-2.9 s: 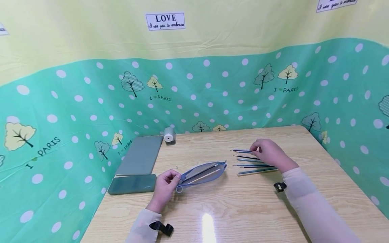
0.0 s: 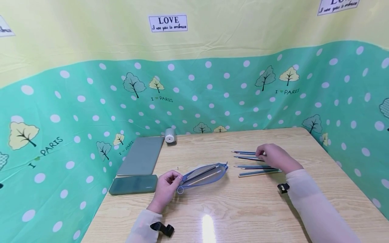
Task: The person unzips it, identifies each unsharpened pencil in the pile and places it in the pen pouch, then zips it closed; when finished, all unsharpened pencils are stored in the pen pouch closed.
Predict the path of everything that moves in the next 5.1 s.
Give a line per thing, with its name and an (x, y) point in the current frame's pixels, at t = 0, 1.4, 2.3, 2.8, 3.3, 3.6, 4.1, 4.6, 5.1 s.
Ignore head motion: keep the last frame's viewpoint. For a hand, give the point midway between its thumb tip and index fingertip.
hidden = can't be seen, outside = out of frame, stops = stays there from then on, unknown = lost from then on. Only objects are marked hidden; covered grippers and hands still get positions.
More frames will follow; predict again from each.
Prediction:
teal unsharpened pencil: (257, 156) (232, 160) (217, 166) (209, 173) (205, 176) (203, 178) (201, 180) (202, 176) (202, 176)
right hand: (257, 158) (235, 160) (220, 165) (215, 170) (211, 176) (207, 179) (203, 181) (207, 175) (212, 170)

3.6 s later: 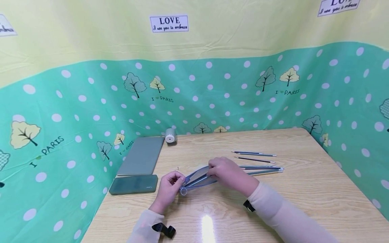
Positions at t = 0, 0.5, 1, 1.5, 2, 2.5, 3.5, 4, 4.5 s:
right hand: (207, 178) (204, 181) (207, 175) (212, 170) (224, 168) (241, 162) (255, 159) (260, 169) (263, 173)

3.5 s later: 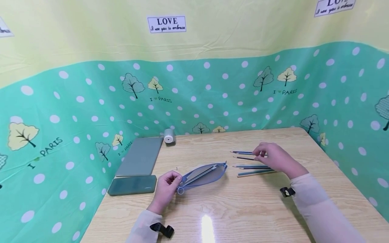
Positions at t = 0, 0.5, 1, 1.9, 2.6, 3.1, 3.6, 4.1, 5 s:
green unsharpened pencil: (260, 171) (260, 171) (259, 171) (259, 172) (257, 166) (252, 157) (244, 158) (231, 162) (210, 172)
right hand: (253, 158) (259, 168) (261, 173) (260, 173) (258, 168) (252, 158) (245, 159) (231, 164) (208, 174)

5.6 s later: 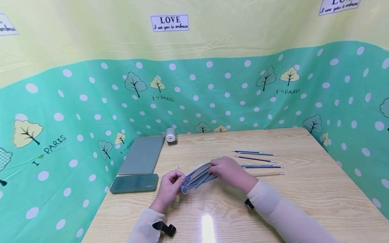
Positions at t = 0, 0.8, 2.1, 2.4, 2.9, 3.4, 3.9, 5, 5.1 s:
right hand: (208, 176) (210, 173) (221, 171) (235, 170) (252, 170) (261, 172) (265, 176) (267, 181) (268, 181)

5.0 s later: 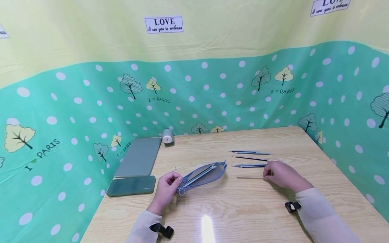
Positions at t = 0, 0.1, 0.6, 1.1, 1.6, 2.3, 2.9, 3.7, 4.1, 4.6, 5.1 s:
yellow unsharpened pencil: (259, 178) (258, 178) (253, 168) (245, 164) (228, 162) (209, 169) (201, 174) (196, 176) (196, 176) (195, 175) hidden
right hand: (264, 181) (264, 180) (258, 170) (249, 165) (232, 164) (213, 171) (205, 175) (203, 178) (205, 176) (206, 175) (210, 172)

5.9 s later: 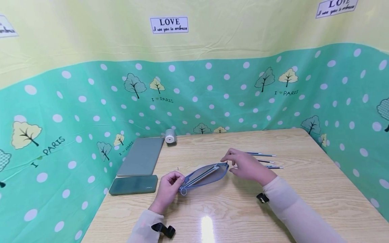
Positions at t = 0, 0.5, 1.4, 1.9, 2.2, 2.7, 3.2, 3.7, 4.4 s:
blue mesh pen pouch: (205, 175) (204, 175) (209, 170) (209, 168) (213, 166) (213, 165) (210, 165) (213, 165) (206, 172)
left hand: (181, 180) (181, 179) (187, 186) (192, 185) (196, 185) (197, 186) (199, 187) (194, 186) (178, 176)
right hand: (224, 167) (221, 163) (225, 156) (214, 170) (207, 185) (205, 184) (203, 185) (209, 179) (230, 162)

